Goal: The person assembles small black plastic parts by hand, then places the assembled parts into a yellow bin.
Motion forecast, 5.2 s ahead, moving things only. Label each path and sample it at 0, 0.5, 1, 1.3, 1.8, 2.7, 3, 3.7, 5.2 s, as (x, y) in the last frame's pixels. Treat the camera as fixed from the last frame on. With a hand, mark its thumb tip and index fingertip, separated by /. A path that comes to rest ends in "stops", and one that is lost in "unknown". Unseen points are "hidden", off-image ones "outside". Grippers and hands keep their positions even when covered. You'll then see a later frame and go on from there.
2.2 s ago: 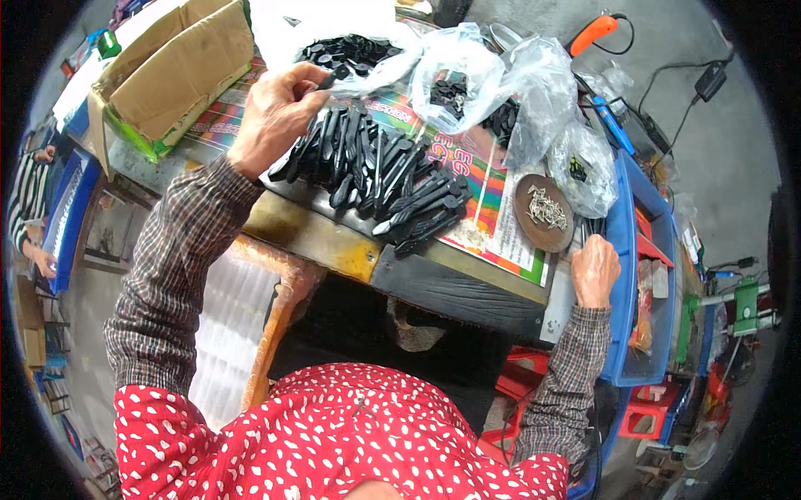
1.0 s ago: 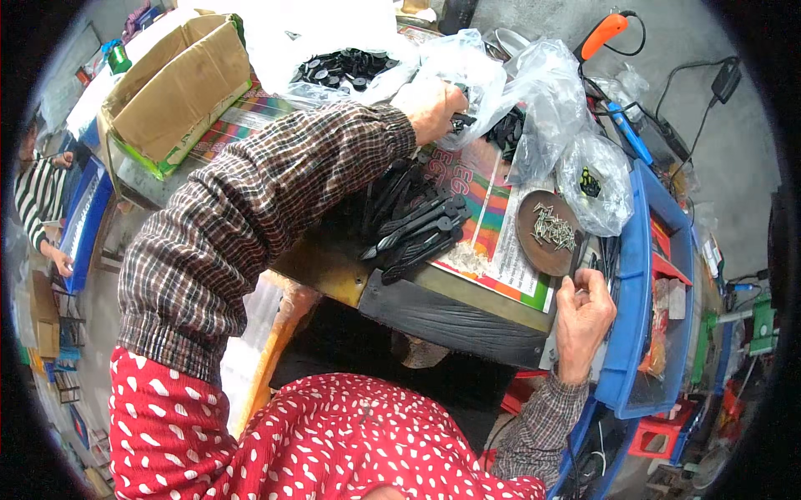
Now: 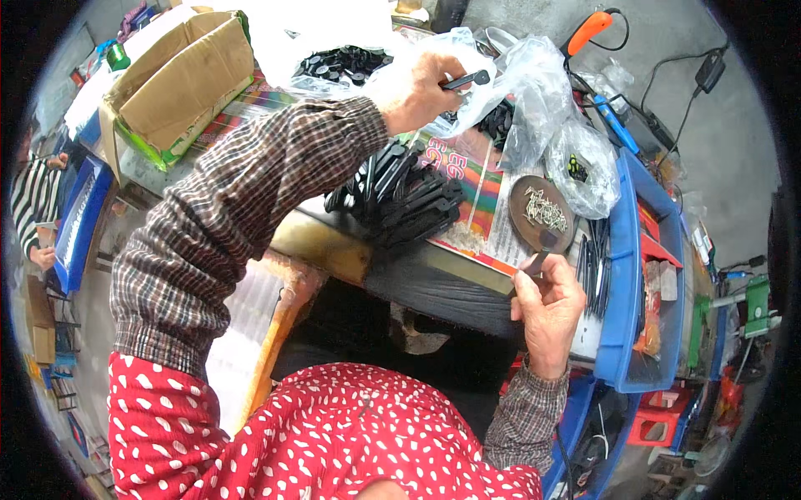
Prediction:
plain black compass leg: (538, 261) (494, 282) (438, 303) (425, 306) (416, 313) (416, 314) (417, 315) (414, 316) (405, 318)
black compass leg with white lettering: (463, 81) (453, 169) (399, 257) (387, 261) (386, 267) (393, 271) (393, 270) (391, 269) (386, 266)
small black hinge disc with pin: hidden (452, 196) (417, 283) (407, 287) (409, 289) (410, 292) (410, 291) (408, 291) (400, 293)
left hand: (458, 98)/(461, 85) (445, 197)/(452, 188) (414, 284)/(419, 272) (406, 287)/(411, 275) (403, 291)/(411, 276) (406, 288)/(407, 275) (407, 293)/(412, 282) (405, 289)/(411, 281) (397, 289)/(404, 278)
right hand: (518, 275)/(524, 267) (477, 298)/(483, 284) (424, 320)/(431, 293) (412, 326)/(416, 302) (405, 329)/(407, 307) (405, 328)/(408, 306) (405, 330)/(410, 306) (403, 330)/(410, 305) (394, 330)/(396, 311)

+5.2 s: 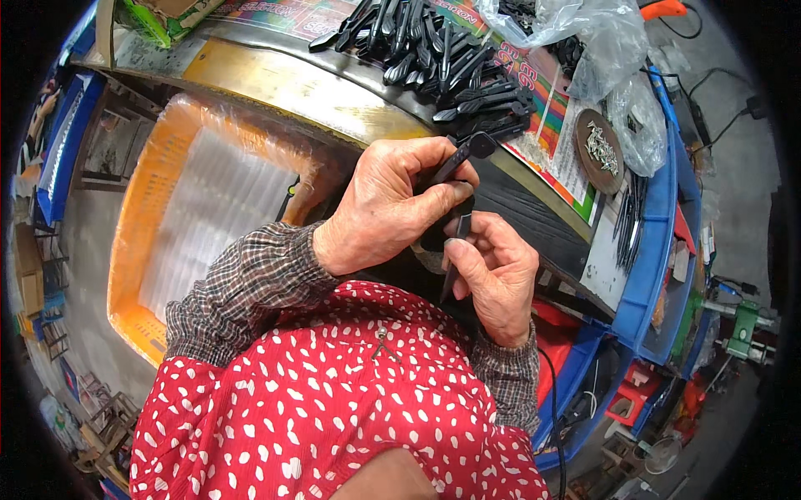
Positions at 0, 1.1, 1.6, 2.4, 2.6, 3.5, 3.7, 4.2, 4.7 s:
plain black compass leg: (462, 231) (471, 235) (447, 266) (439, 266) (439, 267) (439, 267) (467, 239) (461, 238) hidden
black compass leg with white lettering: (453, 162) (460, 215) (463, 213) (462, 217) (461, 217) (458, 221) (461, 236) (455, 237) (469, 235)
small black hinge disc with pin: (467, 199) (488, 194) (482, 190) (480, 193) (479, 194) (475, 199) (482, 219) hidden hidden
left hand: (464, 192)/(473, 181) (453, 231)/(457, 223) (461, 228)/(467, 226) (455, 229)/(463, 229) (456, 230)/(463, 229) (456, 237)/(459, 238) (453, 250)/(450, 239) (449, 252)/(446, 240) (470, 246)/(467, 249)
right hand: (448, 244)/(450, 221) (461, 245)/(481, 196) (456, 240)/(474, 191) (453, 241)/(470, 196) (452, 243)/(470, 198) (462, 244)/(467, 205) (491, 214)/(475, 213) (474, 223)/(470, 226) (487, 228)/(486, 227)

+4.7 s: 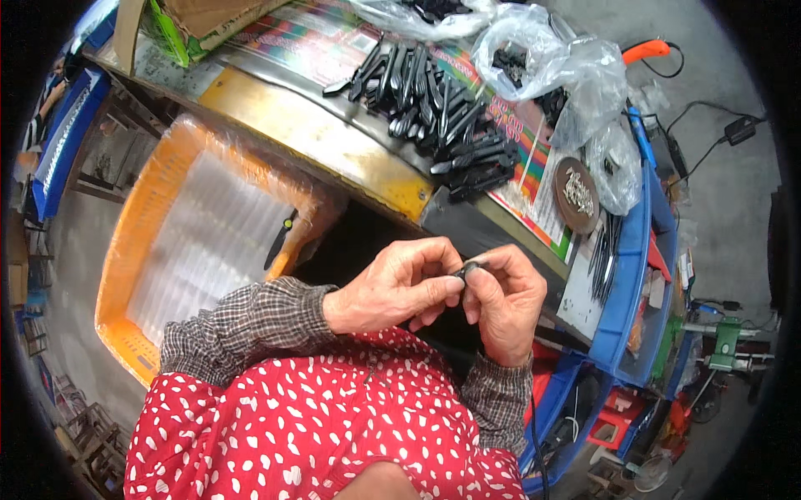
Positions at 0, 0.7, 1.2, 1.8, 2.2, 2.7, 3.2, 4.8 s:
black compass leg with white lettering: (458, 274) (434, 230) (398, 204) (400, 208) (386, 201) (392, 193) (390, 205) (442, 236)
small black hinge disc with pin: hidden (458, 223) (421, 194) (421, 197) (407, 189) (412, 180) (409, 192) (471, 228)
left hand: (459, 283)/(456, 286) (432, 242)/(434, 243) (394, 214)/(396, 218) (398, 215)/(400, 220) (386, 206)/(388, 214) (389, 200)/(394, 205) (388, 213)/(390, 217) (441, 249)/(444, 253)
right hand: (474, 268)/(473, 267) (506, 161)/(502, 162) (446, 10)/(445, 6) (431, 21)/(441, 19) (475, 18)/(483, 19) (505, 26)/(509, 26) (435, 3)/(436, 1) (526, 215)/(519, 205)

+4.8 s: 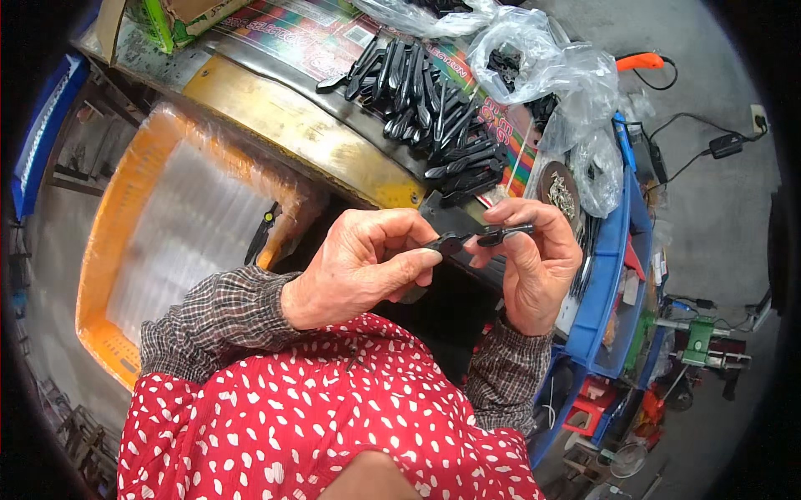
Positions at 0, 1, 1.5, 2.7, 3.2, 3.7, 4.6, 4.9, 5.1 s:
black compass leg with white lettering: (436, 245) (434, 268) (435, 280) (439, 306) (460, 287) (459, 271) stops
black compass head with stem: (503, 234) (467, 261) (461, 273) (452, 304) (477, 286) (475, 269) stops
left hand: (435, 258)/(437, 260) (430, 278)/(436, 271) (435, 293)/(440, 288) (442, 312)/(436, 318) (457, 298)/(454, 296) (456, 282)/(453, 280) stops
right hand: (519, 230)/(511, 216) (476, 259)/(471, 244) (464, 268)/(462, 259) (461, 291)/(458, 291) (538, 270)/(540, 263) (542, 222)/(563, 204) (530, 251)/(536, 247) (474, 284)/(493, 280) (467, 283)/(487, 278)

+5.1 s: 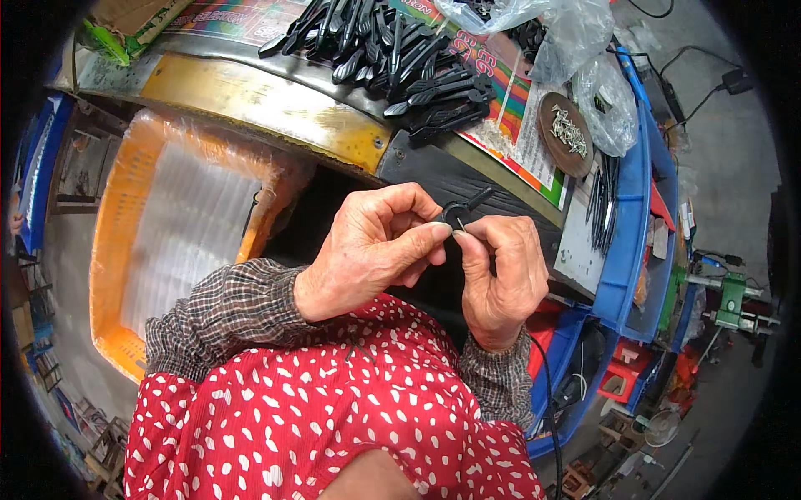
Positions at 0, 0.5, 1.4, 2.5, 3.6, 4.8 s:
black compass leg with white lettering: (442, 219) (434, 220) (441, 225) (444, 241) (435, 233) (433, 232)
black compass head with stem: (462, 211) (457, 209) (466, 209) (464, 239) (459, 221) (456, 221)
small silver screw: (461, 224) (455, 221) hidden (461, 240) hidden hidden
left hand: (441, 229)/(441, 228) (432, 232)/(425, 216) (443, 237)/(442, 236) (445, 253)/(440, 257) (439, 244)/(437, 247) (435, 244)/(434, 245)
right hand: (457, 235)/(479, 226) (453, 232)/(473, 220) (451, 221)/(458, 205) (487, 216)/(461, 219) (451, 230)/(452, 215) (447, 226)/(450, 210)

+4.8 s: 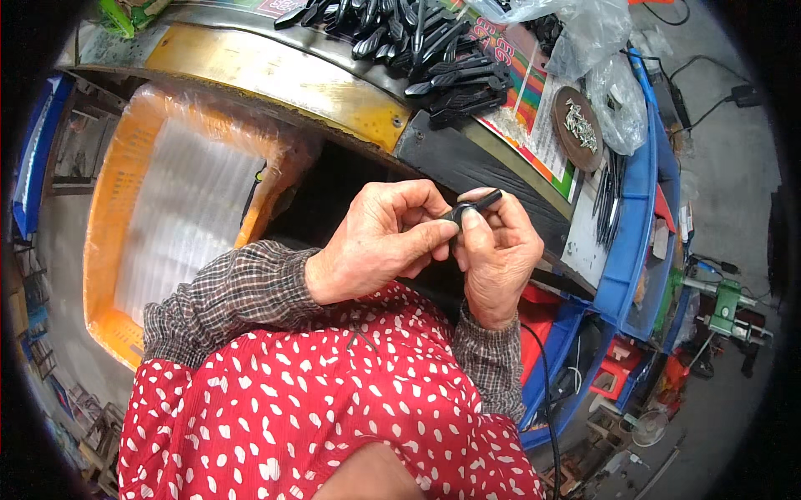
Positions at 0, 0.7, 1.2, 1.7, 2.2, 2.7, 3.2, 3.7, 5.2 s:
black compass leg with white lettering: (448, 217) (444, 221) (446, 221) (450, 226) (453, 226) (473, 217) (470, 204) (477, 203) (473, 216)
black compass head with stem: (472, 207) (469, 211) (467, 213) (469, 222) (472, 224) (483, 211) (499, 197) (501, 197) (495, 206)
black and yellow-green round cap: hidden hidden hidden hidden hidden hidden hidden (605, 95) (496, 227)
left hand: (451, 230)/(449, 231) (448, 233)/(448, 234) (449, 230)/(448, 236) (454, 235)/(448, 241) (456, 240)/(456, 220) (447, 232)/(475, 202) (463, 216)/(473, 198) (467, 217)/(471, 201) (465, 221)/(473, 209)
right hand: (462, 212)/(465, 196) (458, 218)/(464, 203) (470, 209)/(469, 202) (483, 204)/(469, 206) (489, 206)/(481, 206) (496, 198)/(494, 200) (611, 151)/(607, 150) (612, 97)/(614, 97) (492, 235)/(507, 216)

